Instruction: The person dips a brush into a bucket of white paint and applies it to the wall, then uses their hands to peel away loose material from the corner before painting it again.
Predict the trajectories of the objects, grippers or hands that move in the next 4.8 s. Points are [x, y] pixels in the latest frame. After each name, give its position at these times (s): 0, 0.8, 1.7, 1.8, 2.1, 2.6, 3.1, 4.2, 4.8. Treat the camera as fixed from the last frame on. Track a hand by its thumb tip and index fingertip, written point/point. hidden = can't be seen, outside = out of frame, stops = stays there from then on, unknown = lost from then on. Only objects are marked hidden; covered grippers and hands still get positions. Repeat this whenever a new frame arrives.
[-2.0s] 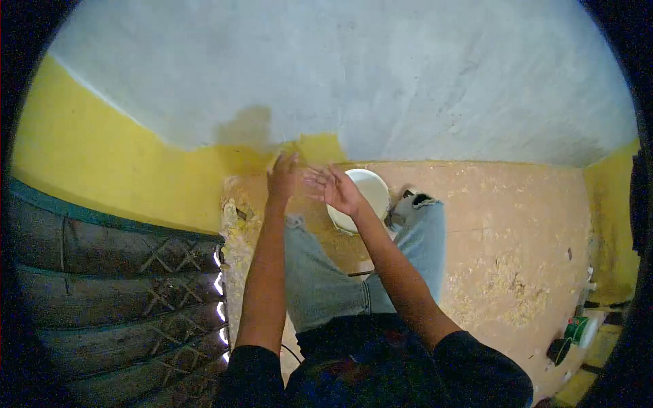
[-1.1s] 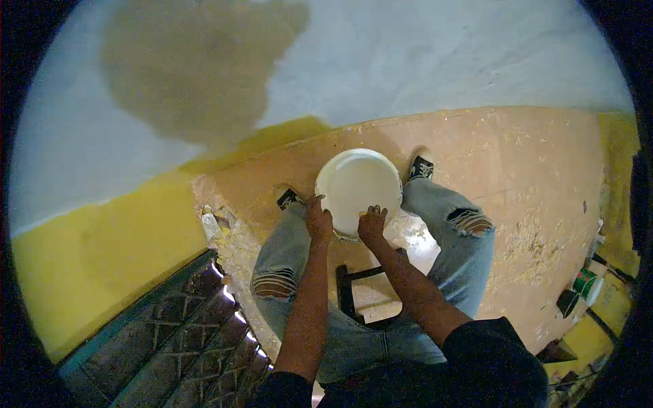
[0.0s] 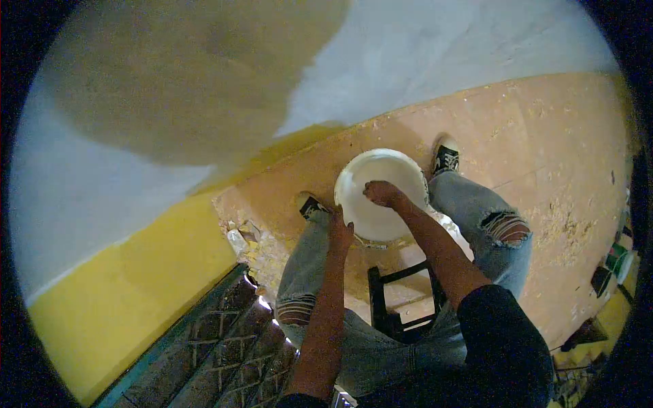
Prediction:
paint brush with yellow handle: [365, 190] [359, 185] [375, 170] [390, 174] [373, 208] [389, 182] [368, 194] [382, 212] [371, 202]
left hand: [350, 223]/[339, 204] [348, 217]/[343, 206] [343, 213]/[336, 205] [342, 212]/[335, 204] [343, 211]/[336, 203] [343, 212]/[336, 203] [346, 215]/[337, 203] [348, 224]/[341, 210] [348, 222]/[339, 209]
right hand: [367, 197]/[367, 194] [363, 193]/[360, 190] [376, 179]/[372, 175] [389, 183]/[387, 179] [376, 215]/[376, 214] [392, 188]/[388, 183] [371, 201]/[370, 201] [383, 206]/[385, 205] [370, 208]/[373, 200]

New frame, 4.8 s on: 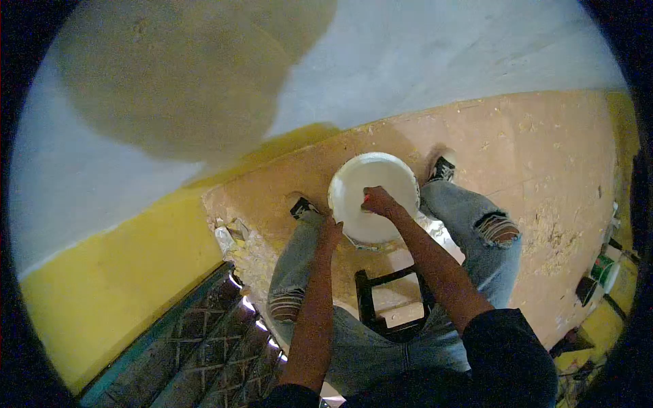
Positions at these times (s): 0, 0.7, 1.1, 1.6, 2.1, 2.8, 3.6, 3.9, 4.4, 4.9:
paint brush with yellow handle: [364, 204] [373, 214] [354, 218] [376, 212] [359, 217] [376, 212] [376, 201] [376, 208] [371, 214] [364, 210]
right hand: [363, 209]/[366, 202] [373, 203]/[375, 206] [361, 226]/[357, 219] [375, 203]/[378, 208] [364, 224]/[363, 220] [376, 205]/[380, 208] [371, 205]/[377, 201] [376, 201]/[379, 203] [368, 210]/[371, 211] [364, 214]/[365, 212]

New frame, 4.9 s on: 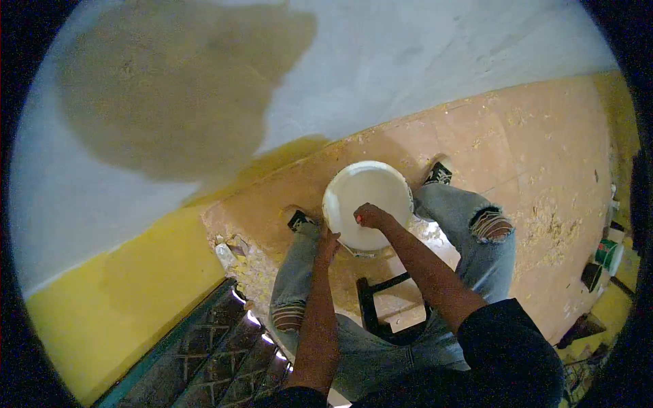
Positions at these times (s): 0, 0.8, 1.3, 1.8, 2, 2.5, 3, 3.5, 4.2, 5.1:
paint brush with yellow handle: [359, 218] [388, 212] [395, 218] [345, 198] [333, 177] [333, 156] [309, 169] [326, 156] [302, 165] [292, 171]
white paint bucket: [367, 207] [380, 207] [404, 204] [411, 203] stops
left hand: [340, 232]/[331, 218] [360, 242]/[343, 225] [392, 252]/[399, 251] [344, 236]/[339, 223] [325, 226]/[320, 211] [343, 212]/[334, 212] [320, 223]/[316, 227] [322, 215]/[317, 217] [315, 219]/[311, 227] [310, 220]/[309, 236]
right hand: [359, 222]/[360, 220] [403, 217]/[400, 211] [399, 237]/[399, 226] [351, 211]/[352, 207] [335, 187]/[336, 187] [337, 162]/[341, 161] [317, 182]/[315, 184] [332, 173]/[334, 173] [309, 178]/[306, 182] [300, 182]/[301, 195]

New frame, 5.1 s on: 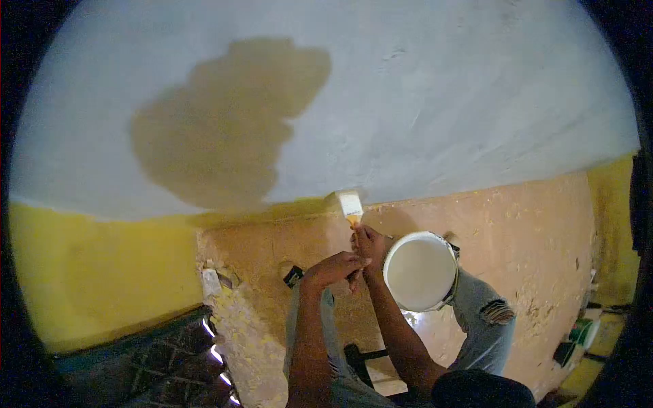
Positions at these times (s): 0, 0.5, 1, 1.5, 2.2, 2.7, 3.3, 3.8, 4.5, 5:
paint brush with yellow handle: [352, 213] [352, 214] [352, 211] [332, 215] [333, 212] [313, 226] [298, 221] [315, 225] [307, 224] [281, 222]
left hand: [367, 259]/[357, 275] [363, 260]/[354, 267] [355, 261]/[345, 273] [341, 261]/[332, 271] [351, 286]/[355, 294] [367, 257]/[362, 255] [341, 287]/[344, 285] [364, 272]/[367, 271] [336, 273]/[350, 268] [332, 272]/[345, 267]
right hand: [358, 225]/[353, 237] [353, 228]/[350, 233] [353, 222]/[353, 231] [337, 220]/[334, 226] [343, 232]/[341, 239] [313, 229]/[313, 233] [301, 235]/[297, 237] [316, 229]/[315, 235] [312, 228]/[308, 234] [284, 222]/[284, 230]

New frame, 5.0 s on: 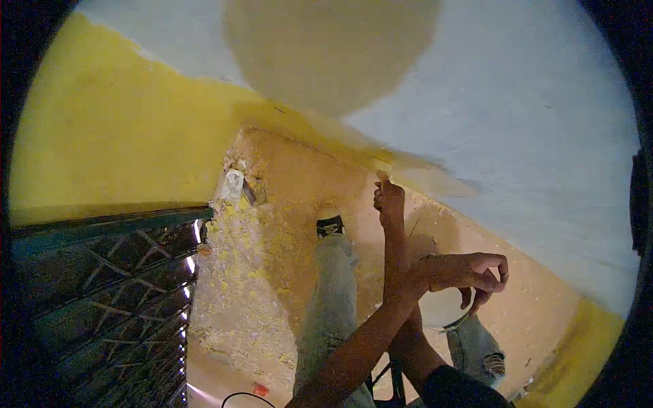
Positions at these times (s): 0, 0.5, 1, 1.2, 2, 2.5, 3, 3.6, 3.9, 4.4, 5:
paint brush with yellow handle: [383, 173] [372, 175] [367, 171] [378, 173] [346, 177] [357, 172] [354, 183] [387, 178] [373, 188] [427, 208] [387, 196]
left hand: [502, 289]/[502, 285] [499, 276]/[496, 277] [389, 214]/[376, 211] [355, 210]/[339, 206] [387, 213]/[377, 206] [403, 204]/[397, 198] [412, 209]/[407, 203] [433, 216]/[427, 210] [436, 216]/[429, 211] [488, 256]/[484, 249] [485, 254]/[483, 245]
right hand: [386, 176]/[378, 183] [371, 185]/[365, 187] [371, 188]/[364, 193] [375, 187]/[366, 192] [363, 180]/[354, 181] [353, 181]/[344, 180] [354, 185]/[347, 189] [385, 187]/[377, 189] [373, 195]/[366, 199] [417, 216]/[405, 214] [390, 200]/[382, 205]

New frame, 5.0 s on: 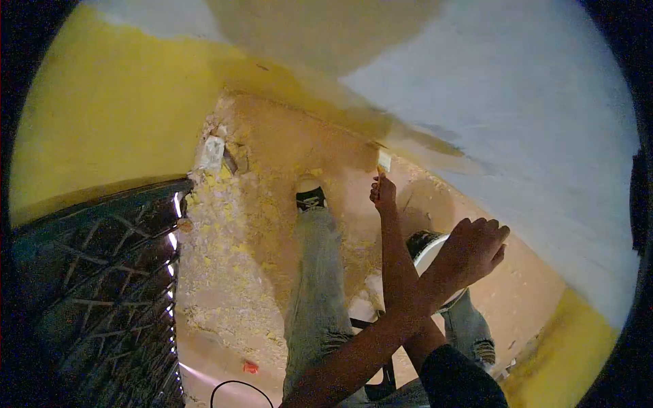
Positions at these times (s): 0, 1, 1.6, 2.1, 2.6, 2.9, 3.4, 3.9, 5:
paint brush with yellow handle: [383, 166] [393, 166] [431, 188] [407, 176] [426, 192] [434, 180] [432, 178] [465, 199] [434, 180]
left hand: [500, 248]/[498, 237] [501, 253]/[500, 241] [500, 253]/[499, 242] [498, 250]/[496, 239] [490, 253]/[490, 241] [489, 251]/[489, 238] [489, 251]/[489, 237] [498, 255]/[496, 245] [495, 311]/[469, 308]
right hand: [385, 171]/[377, 177] [394, 175]/[386, 179] [422, 197]/[412, 195] [408, 182]/[400, 187] [444, 194]/[431, 193] [449, 185]/[437, 184] [447, 187]/[435, 186] [467, 221]/[454, 215] [432, 190]/[423, 191]

